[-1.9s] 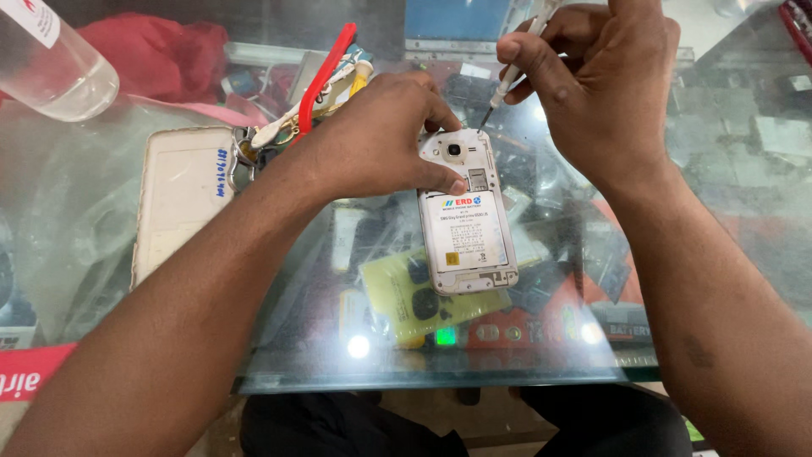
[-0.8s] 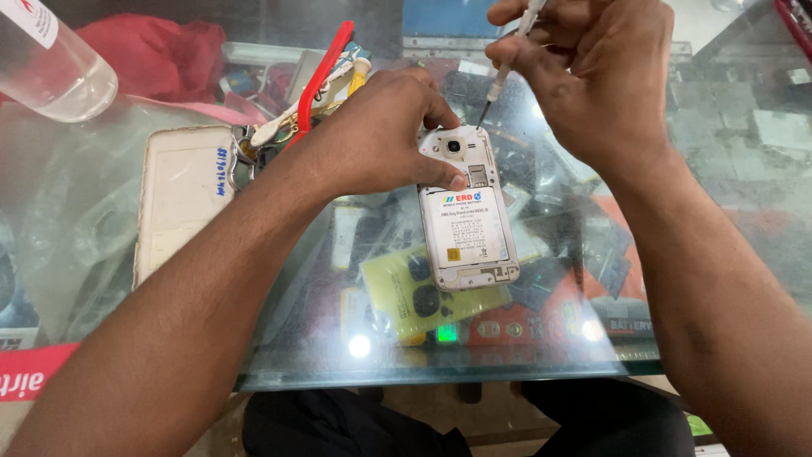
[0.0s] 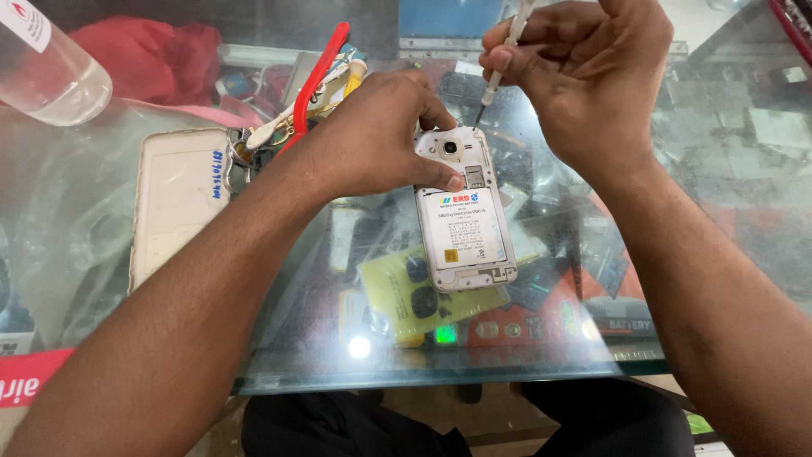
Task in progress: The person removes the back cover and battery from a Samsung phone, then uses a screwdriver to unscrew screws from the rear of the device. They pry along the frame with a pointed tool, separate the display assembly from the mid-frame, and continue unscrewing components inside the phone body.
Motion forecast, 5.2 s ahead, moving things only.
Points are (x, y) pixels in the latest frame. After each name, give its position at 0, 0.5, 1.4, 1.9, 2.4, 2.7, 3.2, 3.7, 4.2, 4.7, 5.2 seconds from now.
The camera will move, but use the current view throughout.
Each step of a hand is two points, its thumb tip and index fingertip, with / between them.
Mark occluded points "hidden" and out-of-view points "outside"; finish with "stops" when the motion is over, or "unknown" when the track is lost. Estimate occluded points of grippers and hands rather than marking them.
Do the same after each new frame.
white Samsung phone without back cover: (464, 209) (464, 211) (467, 210) (465, 211) (455, 233) (468, 256) stops
white precision screwdriver: (502, 61) (503, 61) (500, 60) (503, 68) (505, 82) (503, 91) (518, 99) (521, 104) (513, 116) stops
left hand: (453, 186)/(447, 130) (451, 190)/(445, 131) (454, 189)/(447, 131) (445, 169)/(451, 131) (441, 189)/(458, 152) (439, 210)/(439, 171) stops
right hand: (499, 47)/(529, 18) (481, 62)/(531, 27) (473, 82)/(521, 8) (486, 76)/(514, 48) (478, 104)/(516, 59) (481, 129)/(517, 59) (489, 126)/(531, 26) (519, 116)/(548, 98) (510, 134)/(526, 111) (504, 123)/(521, 100) (496, 137)/(511, 91)

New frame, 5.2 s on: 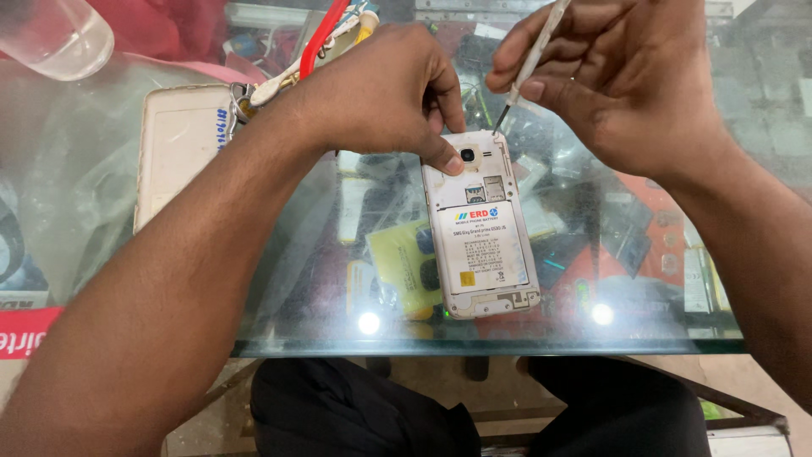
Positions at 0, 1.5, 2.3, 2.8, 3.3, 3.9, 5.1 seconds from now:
right hand: (511, 83)/(529, 26) (523, 79)/outside (515, 100)/outside (523, 88)/outside (526, 85)/(580, 6) (529, 84)/(580, 4) (515, 100)/(563, 12)

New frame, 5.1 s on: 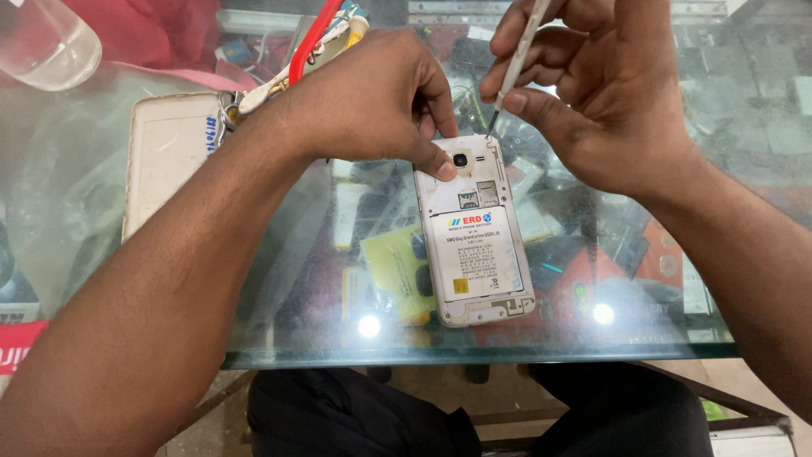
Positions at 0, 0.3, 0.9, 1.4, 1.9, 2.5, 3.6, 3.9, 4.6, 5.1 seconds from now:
white precision screwdriver: (520, 56) (520, 57) (529, 56) (528, 56) (530, 55) (523, 55) (543, 34) (541, 35) (536, 54) (529, 55)
left hand: (445, 178)/(441, 138) (446, 179)/(439, 138) (445, 177)/(438, 139) (445, 177)/(438, 139) (448, 176)/(441, 138) (445, 179)/(441, 138) (479, 131)/(482, 122) (481, 134)/(488, 114) (465, 153)/(470, 132) (469, 152)/(472, 130)
right hand: (507, 100)/(552, 8) (502, 96)/(558, 4) (527, 78)/outside (524, 79)/outside (522, 78)/outside (506, 105)/(562, 1) (554, 43)/(561, 25) (554, 42)/(556, 29) (546, 50)/(562, 33) (526, 71)/(557, 24)

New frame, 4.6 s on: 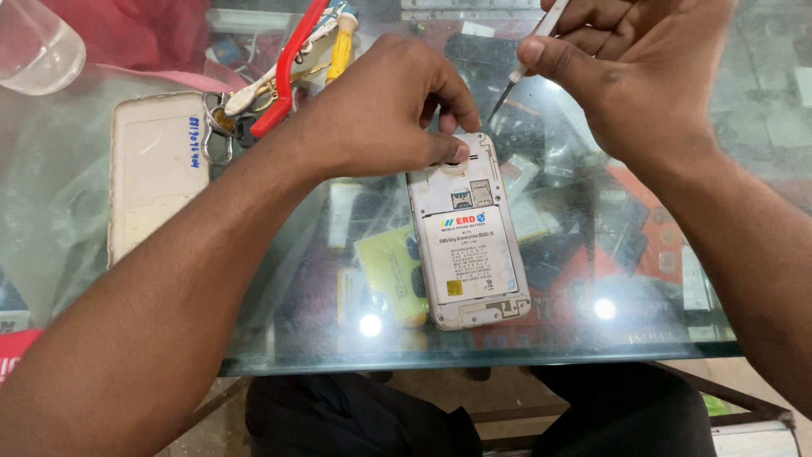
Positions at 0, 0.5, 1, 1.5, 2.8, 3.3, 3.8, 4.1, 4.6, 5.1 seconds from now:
left hand: (458, 154)/(463, 132) (462, 153)/(465, 130) (462, 154)/(465, 131) (465, 156)/(468, 130) (459, 156)/(464, 133) (461, 157)/(469, 134) (461, 152)/(468, 131) (467, 155)/(483, 130) (465, 159)/(473, 135) (466, 161)/(474, 136)
right hand: (541, 47)/(557, 29) (519, 69)/(551, 19) (512, 99)/(547, 45) (514, 80)/(550, 44) (517, 69)/(548, 15) (521, 58)/(542, 13) (526, 51)/outside (533, 56)/outside (518, 63)/outside (521, 65)/outside

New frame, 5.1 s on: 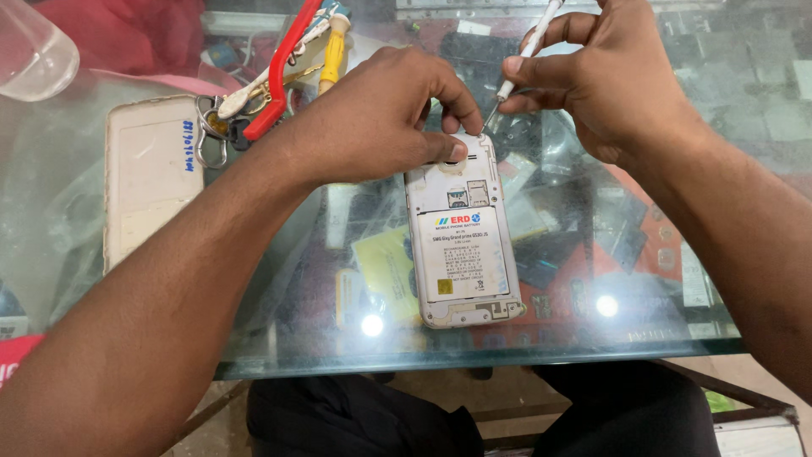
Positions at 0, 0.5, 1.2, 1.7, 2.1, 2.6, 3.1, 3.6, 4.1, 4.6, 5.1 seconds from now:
right hand: (516, 63)/outside (516, 66)/outside (521, 63)/outside (523, 57)/outside (530, 57)/outside (523, 60)/outside (519, 57)/outside (519, 58)/outside (528, 56)/outside (517, 57)/(528, 43) (524, 60)/outside

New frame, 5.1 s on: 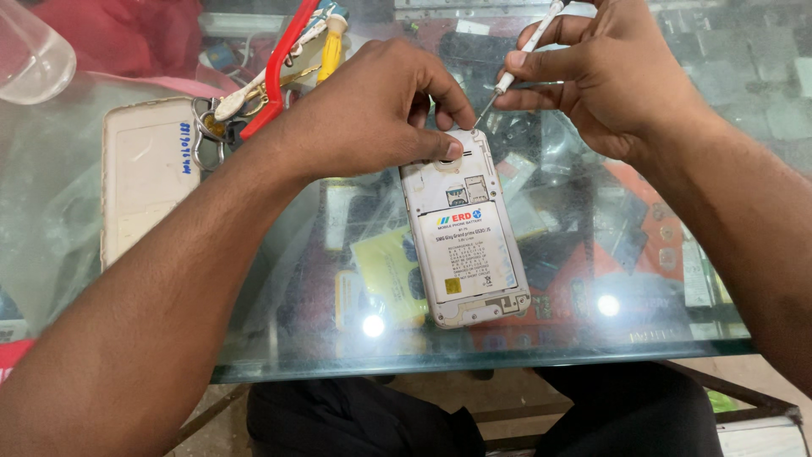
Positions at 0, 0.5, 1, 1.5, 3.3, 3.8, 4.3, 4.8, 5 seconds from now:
white Samsung phone without back cover: (463, 227) (465, 226) (464, 226) (465, 226) (445, 227) (472, 219) (498, 225) stops
white precision screwdriver: (523, 55) (525, 46) (531, 38) (536, 31) hidden (551, 13) (516, 37) (510, 44) (506, 47)
left hand: (460, 158)/(465, 131) (461, 155)/(466, 131) (467, 134)/(469, 126) (483, 120)/(473, 109) (338, 153)/(329, 142) (418, 175)/(443, 122) (446, 190)/(462, 127) stops
right hand: (524, 57)/outside (523, 53)/(537, 16) (535, 28)/outside (540, 17)/(549, 8) unknown

